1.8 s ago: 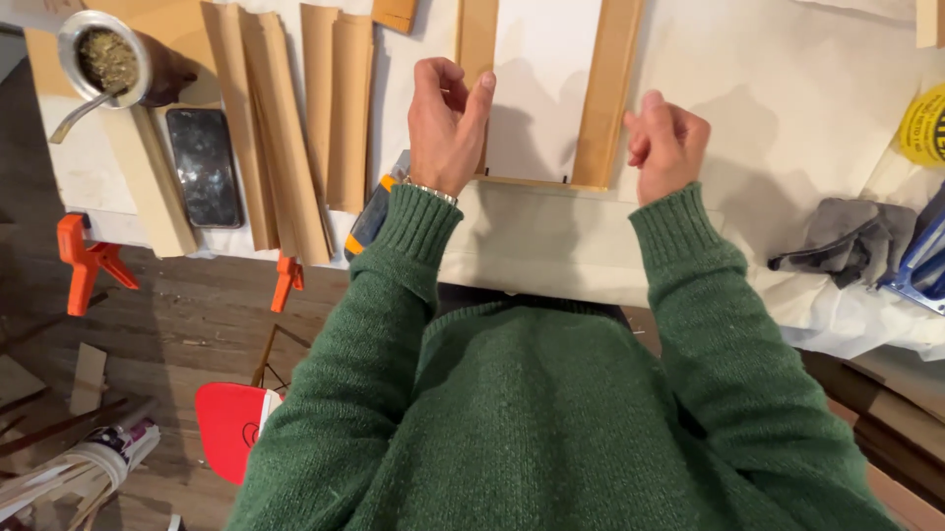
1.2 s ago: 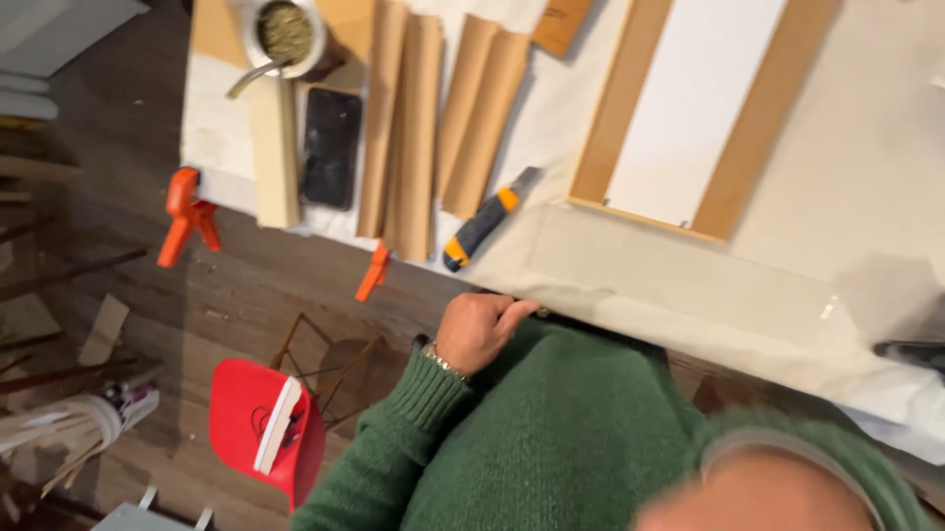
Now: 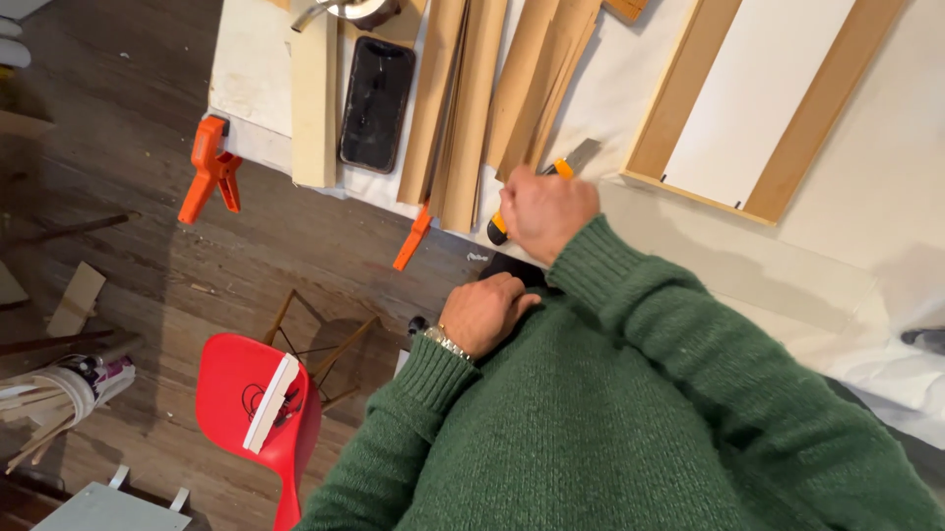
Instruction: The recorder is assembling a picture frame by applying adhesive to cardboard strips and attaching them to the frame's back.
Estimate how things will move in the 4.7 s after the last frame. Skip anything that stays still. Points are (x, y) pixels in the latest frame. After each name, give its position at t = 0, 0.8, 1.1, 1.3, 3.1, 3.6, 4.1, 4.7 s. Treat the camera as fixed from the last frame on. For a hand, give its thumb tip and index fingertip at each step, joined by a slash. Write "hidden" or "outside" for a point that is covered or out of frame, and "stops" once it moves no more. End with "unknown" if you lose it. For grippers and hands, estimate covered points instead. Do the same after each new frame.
short brown paper strip: (552, 91) (700, 246) (690, 237) (744, 257) stops
orange and black utility knife: (549, 178) (549, 178) (549, 178) (549, 178) (617, 188) (706, 252) (694, 250) (691, 243)
foam brush with wooden handle: hidden hidden outside outside hidden (827, 299) outside (793, 277)
left hand: (536, 300)/(514, 298) (616, 282)/(601, 275) (634, 286)/(615, 281) (638, 280)/(620, 280) (588, 211)/(589, 170) (650, 265)/(678, 229) (643, 257)/(672, 230) (644, 256)/(673, 227)
right hand: (504, 197)/(521, 197) (779, 287)/(788, 281) (768, 274)/(780, 272) (846, 280)/(856, 289) unknown

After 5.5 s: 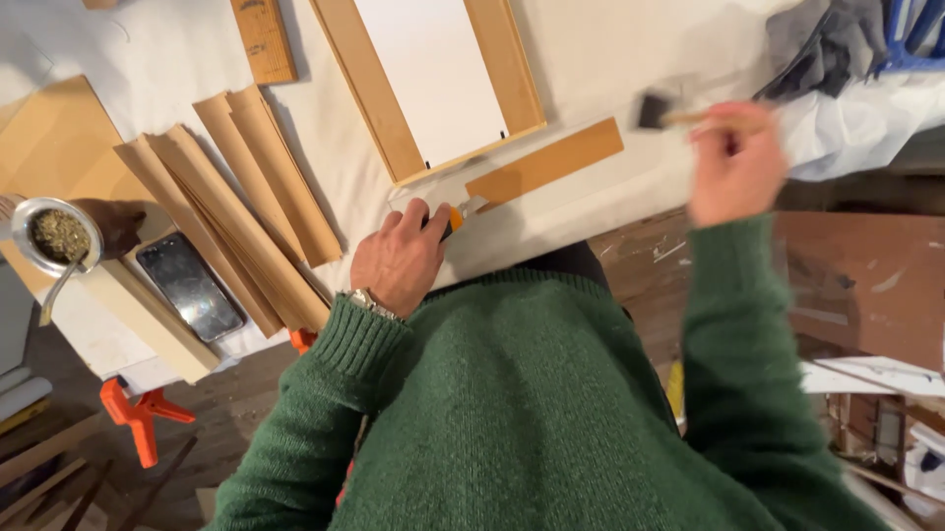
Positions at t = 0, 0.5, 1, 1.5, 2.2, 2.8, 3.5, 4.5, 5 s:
orange and black utility knife: (447, 221) (445, 221) (444, 216) (338, 188) (348, 217) stops
foam brush with wooden handle: (688, 117) (592, 168) (602, 175) (577, 169) (470, 217) (567, 151) (464, 222) (889, 54) outside
left hand: (439, 246)/(442, 209) (438, 246)/(439, 207) (437, 242)/(442, 201) (351, 211)/(299, 160) (368, 216)/(347, 236) (423, 300)/(414, 302) (433, 313)/(423, 311) (494, 287)/(486, 285) (543, 264)/(533, 269)
right hand: (696, 132)/(692, 135) (635, 160)/(637, 152) (590, 184)/(607, 193) (559, 196)/(573, 207) (477, 246)/(486, 241) (546, 179)/(559, 194) (482, 232)/(484, 231) (844, 116)/(866, 119) outside

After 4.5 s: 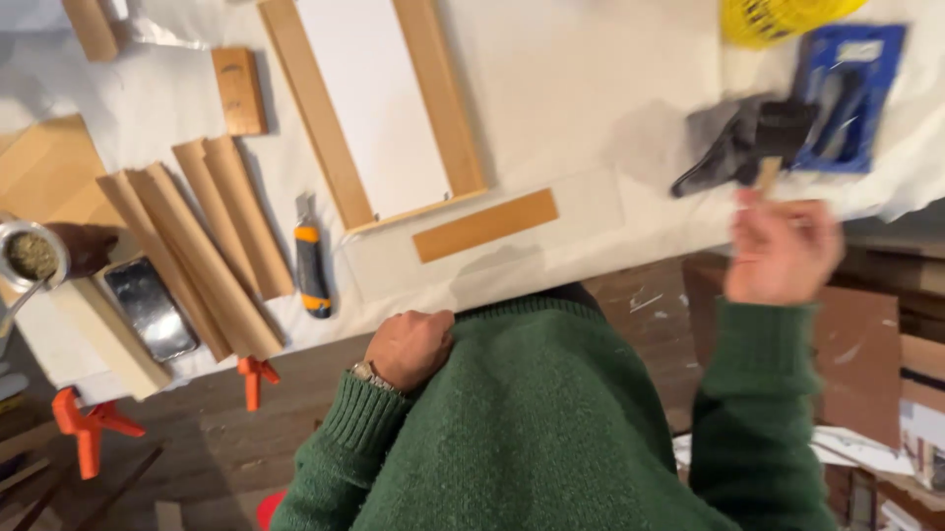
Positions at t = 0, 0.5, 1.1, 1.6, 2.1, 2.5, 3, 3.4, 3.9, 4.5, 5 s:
short brown paper strip: (486, 226) (486, 226) (486, 226) (486, 226) (487, 237) (470, 245) (417, 294) (357, 253) (403, 198) (378, 203) (390, 204)
foam brush with wooden handle: (769, 167) outside outside outside outside outside hidden hidden hidden hidden hidden
left hand: (447, 336)/(439, 334) (494, 317)/(484, 321) (467, 330)/(460, 333) (448, 330)/(440, 332) (447, 331)/(439, 334) (448, 331)/(440, 336) (431, 319)/(415, 313) (344, 282)/(341, 267) (338, 237)/(331, 229) (353, 203)/(350, 209) (354, 209)/(353, 215)
right hand: (760, 206)/(777, 210) outside (578, 209)/(565, 214) (600, 214)/(591, 218) (597, 208)/(584, 211) (574, 209)/(568, 187) (501, 247)/(495, 243) (449, 144)/(444, 133) (510, 151)/(516, 148) (489, 164)/(495, 158) (511, 164)/(518, 160)

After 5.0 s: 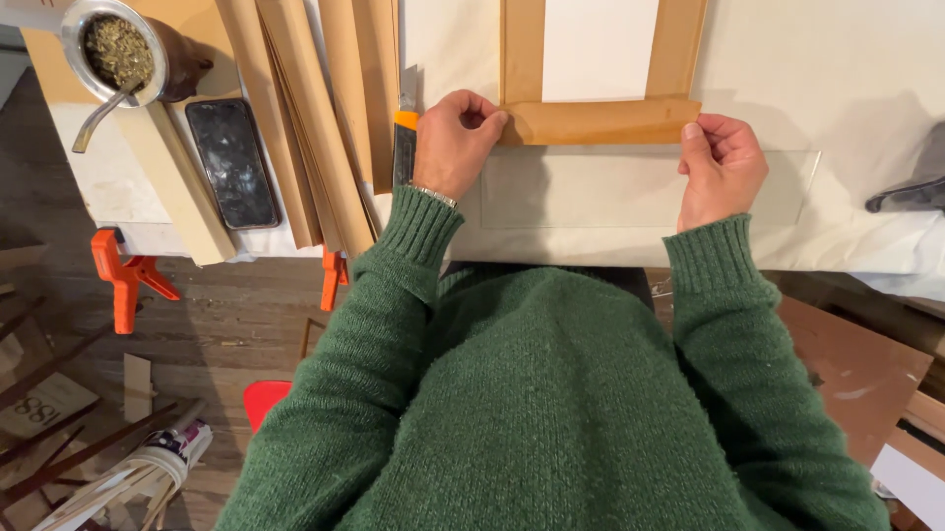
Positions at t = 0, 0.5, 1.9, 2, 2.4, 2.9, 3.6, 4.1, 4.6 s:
left hand: (499, 114)/(490, 120) (500, 124)/(501, 108) (505, 136)/(506, 103) (505, 135)/(506, 103) (505, 139)/(508, 101) (505, 141)/(508, 103) (573, 224)/(550, 142) (537, 223)/(523, 146) (517, 219)/(520, 154)
right hand: (689, 126)/(698, 123) (689, 126)/(698, 124) (676, 129)/(698, 120) (677, 129)/(698, 120) (678, 130)/(698, 121) (677, 130)/(699, 120) (675, 132)/(698, 121) (694, 128)/(703, 124) (505, 221)/(546, 131)

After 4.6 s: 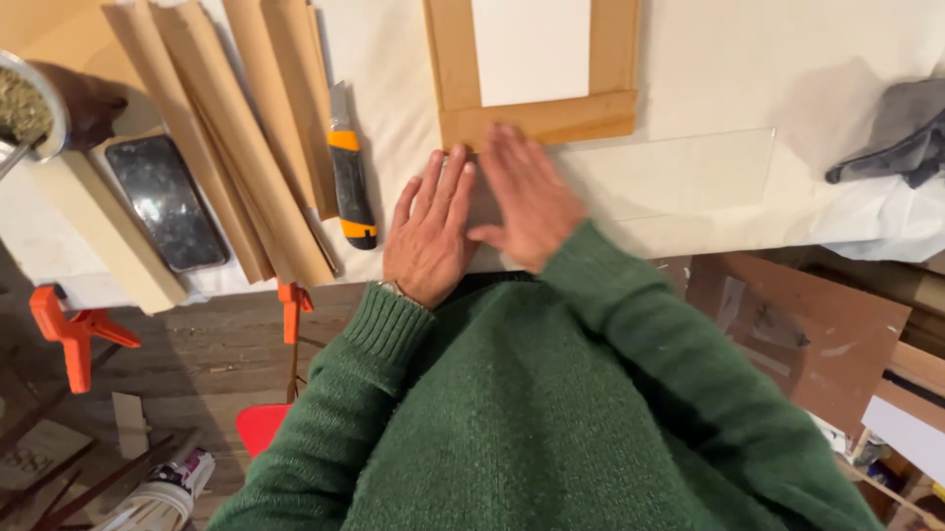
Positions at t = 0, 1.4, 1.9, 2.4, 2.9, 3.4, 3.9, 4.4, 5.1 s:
gray cloth: (898, 136) (898, 136) (864, 111) (833, 190) (684, 225) (607, 123) (623, 95) (460, 133) (453, 150)
left hand: (475, 227)/(465, 163) (579, 200)/(571, 124) (710, 184)/(709, 126) (912, 174)/(883, 126) (729, 254)/(697, 172) (424, 51)/(423, 83) (418, 35)/(422, 64) (419, 43)/(419, 77) (416, 58)/(421, 86)
right hand: (463, 232)/(487, 136) (687, 20)/outside (881, 102)/outside outside/(940, 154) (728, 222)/(714, 202) (605, 121)/(631, 98) (605, 83)/(628, 72) (470, 118)/(487, 96) (429, 150)/(447, 129)

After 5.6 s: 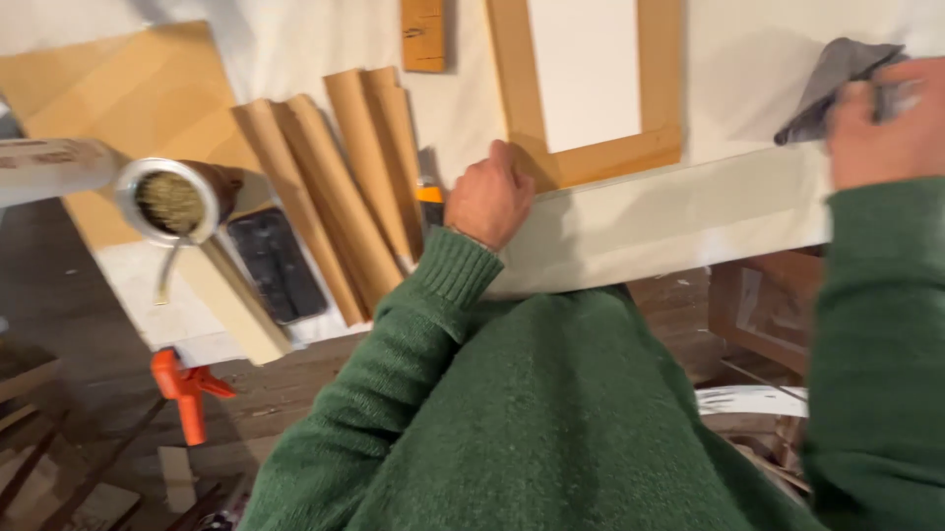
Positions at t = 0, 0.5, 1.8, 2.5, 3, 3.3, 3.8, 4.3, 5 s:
gray cloth: (845, 89) (859, 108) (859, 108) (859, 108) (859, 108) (859, 108) (859, 108) (859, 108) hidden
wooden picture frame with white backing: (586, 65) (586, 65) (586, 65) (586, 65) (586, 65) (586, 65) (573, 12) (578, 143) (753, 298)
left hand: (523, 171)/(507, 168) (514, 184)/(495, 181) (519, 167)/(496, 139) (482, 291)/(454, 272) (466, 230)/(439, 205) (491, 95)/(463, 66) (463, 68)/(431, 25) (492, 67)/(465, 15) (764, 273)/(746, 152)
right hand: (804, 115)/(833, 94) (679, 169)/(706, 153) (690, 150)/(730, 119) (585, 195)/(592, 197) (756, 168)/(763, 168) (766, 147)/(775, 108) outside (672, 243)/(629, 221) (776, 250)/(797, 153)

